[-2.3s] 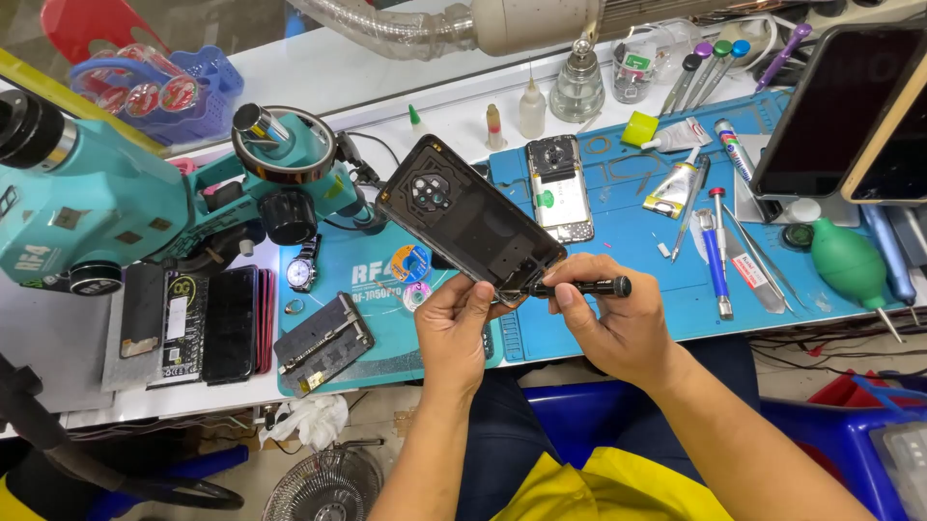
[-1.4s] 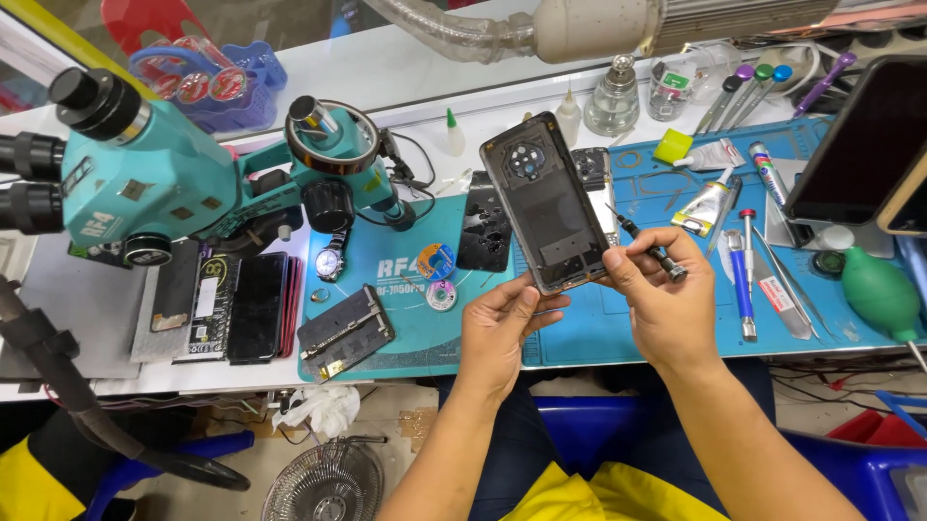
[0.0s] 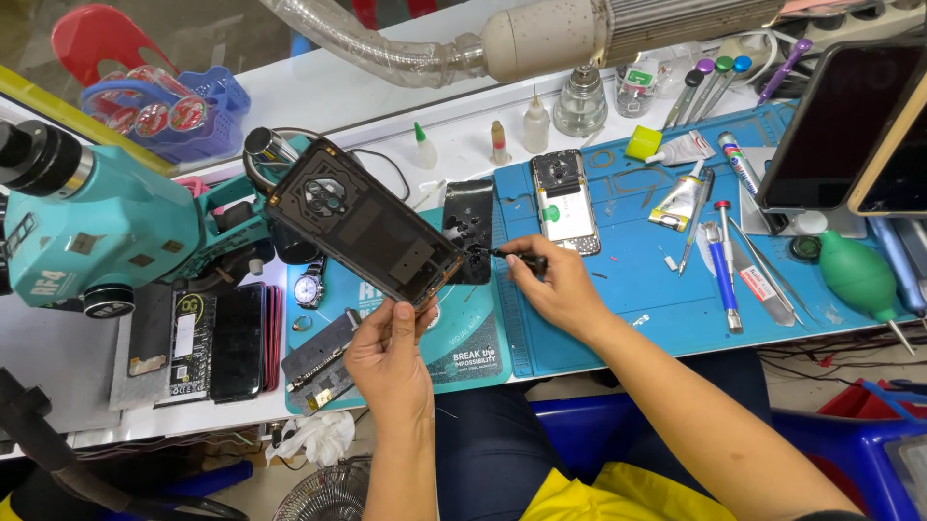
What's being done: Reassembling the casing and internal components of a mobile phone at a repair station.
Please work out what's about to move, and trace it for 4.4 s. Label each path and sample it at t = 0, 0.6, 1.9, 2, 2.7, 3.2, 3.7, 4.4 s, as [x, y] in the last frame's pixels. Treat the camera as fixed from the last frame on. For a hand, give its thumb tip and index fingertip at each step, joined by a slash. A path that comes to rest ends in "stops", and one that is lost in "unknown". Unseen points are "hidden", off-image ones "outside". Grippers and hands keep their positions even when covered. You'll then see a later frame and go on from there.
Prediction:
black phone back cover: [364, 221] [464, 221] [483, 225] [478, 223] [346, 227] [438, 220] [445, 220] [458, 221]
black precision screwdriver: [516, 256] [565, 290] [563, 282] [561, 285] [514, 249] [557, 275] [538, 277] [547, 276]
left hand: [403, 309]/[402, 296] [478, 309]/[478, 297] [495, 310]/[495, 301] [490, 310]/[491, 302] [397, 307]/[394, 295] [458, 305]/[454, 297] [463, 309]/[457, 297] [470, 309]/[464, 296]
right hand: [512, 261]/[503, 253] [555, 286]/[544, 291] [555, 277]/[544, 281] [550, 282]/[539, 285] [510, 253]/[505, 243] [551, 267]/[537, 277] [530, 270]/[518, 279] [537, 267]/[526, 278]

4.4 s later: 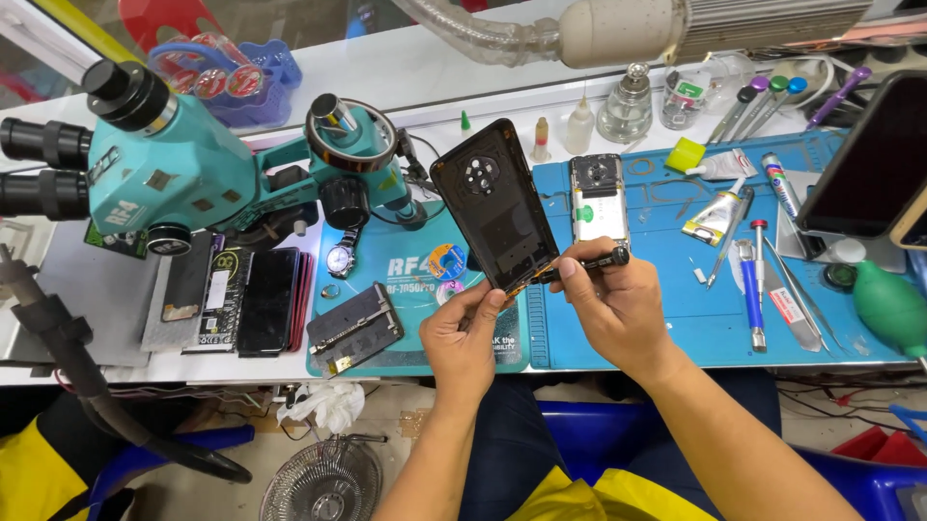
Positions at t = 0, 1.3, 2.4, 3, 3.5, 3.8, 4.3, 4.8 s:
black phone back cover: [495, 207] [502, 218] [489, 203] [507, 207] [497, 206] [434, 225] [529, 337] [583, 268]
black precision screwdriver: [579, 266] [601, 238] [600, 270] [581, 276] [649, 247] [563, 254] [640, 240] [703, 281]
left hand: [497, 293]/[493, 280] [485, 292]/[491, 292] [468, 291]/[470, 287] [482, 296]/[485, 296] [477, 297]/[477, 295] [418, 298]/[424, 291] [464, 298]/[469, 279] [491, 265]/[487, 239]
right hand: [571, 257]/[558, 267] [593, 236]/[578, 217] [605, 266]/[585, 263] [579, 279]/[562, 273] [656, 253]/[640, 235] [559, 263]/[552, 244] [632, 243]/[614, 230] [682, 257]/[658, 249]

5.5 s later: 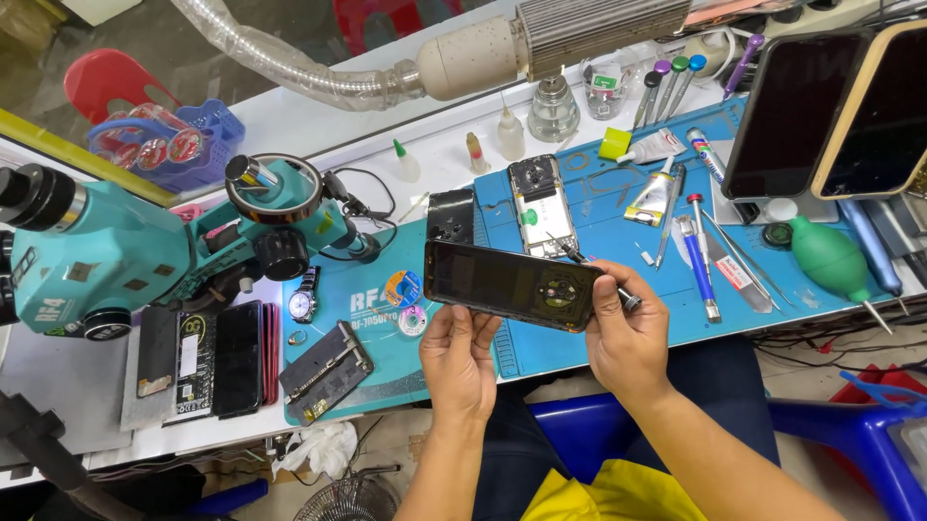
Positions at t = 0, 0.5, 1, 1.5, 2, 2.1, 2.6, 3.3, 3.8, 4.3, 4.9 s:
black phone back cover: [511, 287] [506, 273] [520, 275] [520, 286] [438, 262] [397, 264] [333, 291] [449, 280] [459, 280] [441, 282] [356, 292]
black precision screwdriver: [608, 285] [667, 297] [565, 303] [559, 311] [591, 299] [610, 266] [490, 254] [524, 299] [510, 298] [515, 298] [496, 253]
left hand: [459, 308]/[467, 301] [461, 303]/[466, 296] [477, 306]/[480, 300] [479, 311]/[484, 314] [440, 247]/[448, 245] [383, 286]/[390, 284] [309, 342]/[315, 336] [411, 321]/[412, 314] [424, 321]/[424, 315] [404, 323]/[403, 316] [326, 342]/[321, 331]
right hand: [609, 278]/[585, 270] [673, 319]/[663, 265] [580, 294]/[546, 297] [554, 305]/[530, 307] [592, 298]/[569, 278] [600, 274]/[574, 255] [492, 254]/[481, 252] [536, 289]/[509, 293] [522, 290]/[497, 296] [526, 289]/[503, 292] [502, 251]/[488, 251]

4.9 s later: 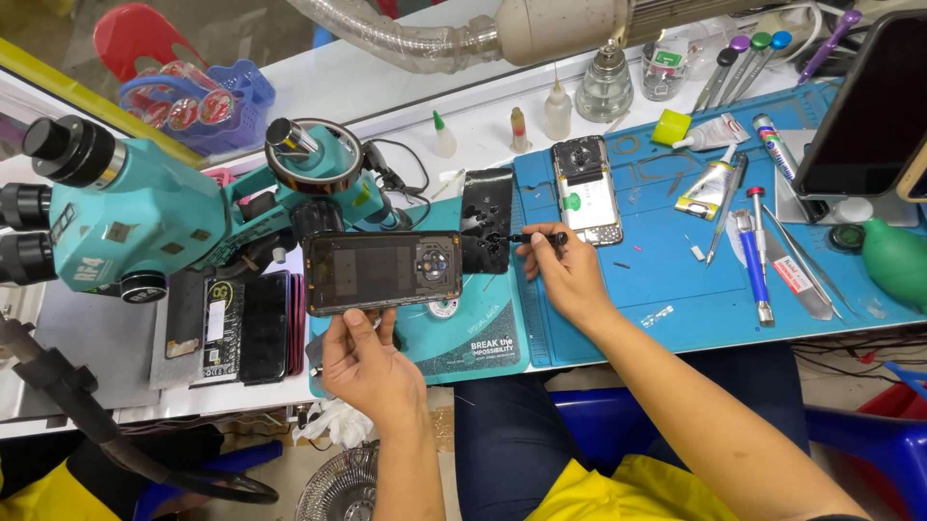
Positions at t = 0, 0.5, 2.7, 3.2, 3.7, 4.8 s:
black phone back cover: [384, 271] [489, 275] hidden hidden [498, 281] [520, 276]
black precision screwdriver: [530, 237] [561, 285] [573, 240] [597, 217] [633, 260] [557, 294]
left hand: [352, 319]/[347, 308] [445, 298]/[444, 293] unknown
right hand: [536, 236]/[521, 235] [555, 285]/[538, 265] [568, 235]/[543, 236] [598, 216]/[577, 195] [611, 260]/[598, 234] [544, 290]/[541, 286]

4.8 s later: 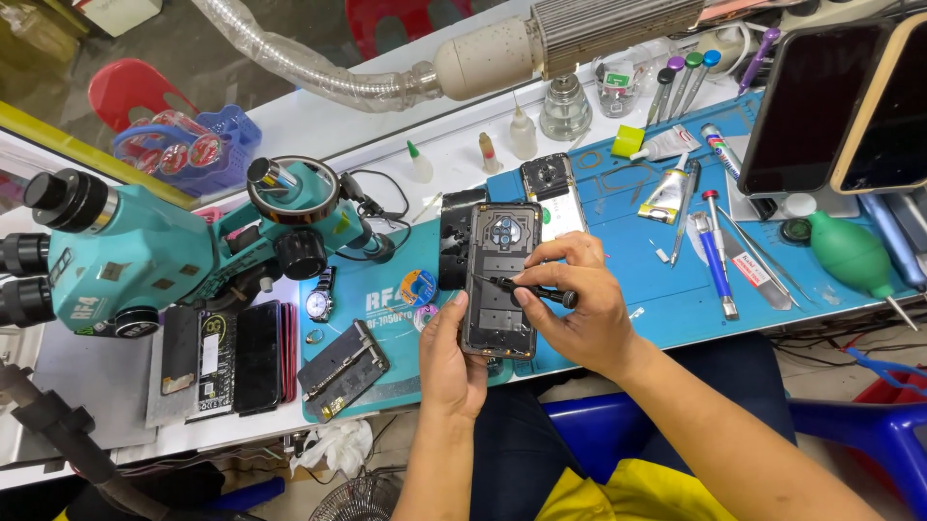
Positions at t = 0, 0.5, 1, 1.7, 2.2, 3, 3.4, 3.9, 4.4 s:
black phone back cover: [501, 279] [484, 278] [386, 280] [449, 266] [451, 266] [487, 284] [495, 291] [503, 288] [511, 310]
black precision screwdriver: [530, 289] [520, 308] [498, 252] [509, 315] [501, 329] [517, 278] [523, 274] [551, 273] [571, 304]
left hand: [463, 296]/[478, 298] [447, 298]/[461, 300] [365, 322]/[376, 305] [419, 302]/[437, 290] [422, 301]/[441, 290] [451, 310]/[468, 303] [461, 316]/[477, 308] [481, 321]/[481, 298] [452, 303]/[464, 289]
right hand: [518, 287]/[515, 283] [502, 306]/[502, 305] [493, 257]/[495, 251] [491, 311]/[487, 306] [479, 325]/[482, 328] [500, 274]/[497, 274] [509, 269]/[506, 269] [549, 276]/[538, 268] [559, 297]/[553, 296]

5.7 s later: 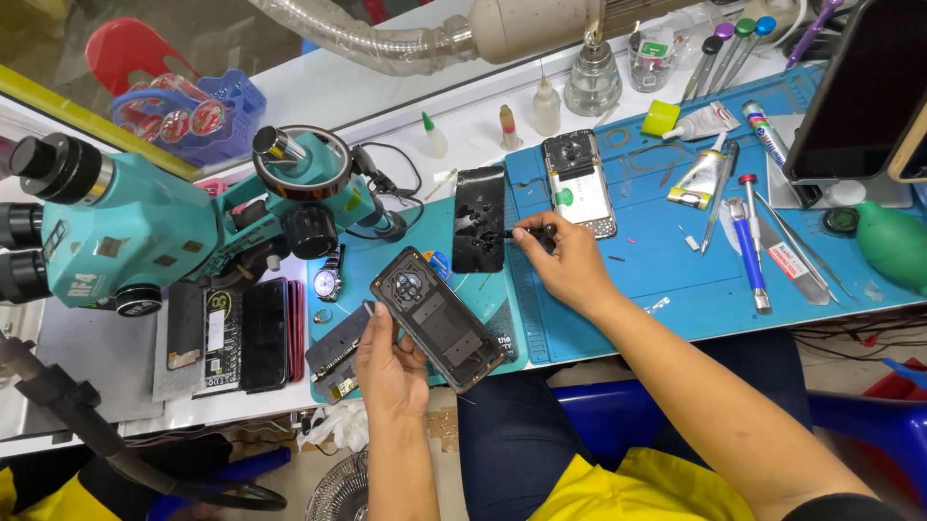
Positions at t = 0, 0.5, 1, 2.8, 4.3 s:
black phone back cover: [437, 320] [489, 330] [503, 336] [450, 339] [522, 347]
black precision screwdriver: [532, 233] [548, 276] [531, 290] [586, 225] [555, 302]
left hand: [383, 314]/[395, 308] [434, 297]/[448, 301] [450, 293]/[466, 293] [430, 343]/[402, 316] [473, 297]/[487, 301]
right hand: [522, 235]/[522, 233] [532, 270]/[529, 265] [504, 285]/[505, 285] [577, 224]/[571, 216] [532, 297]/[528, 296]

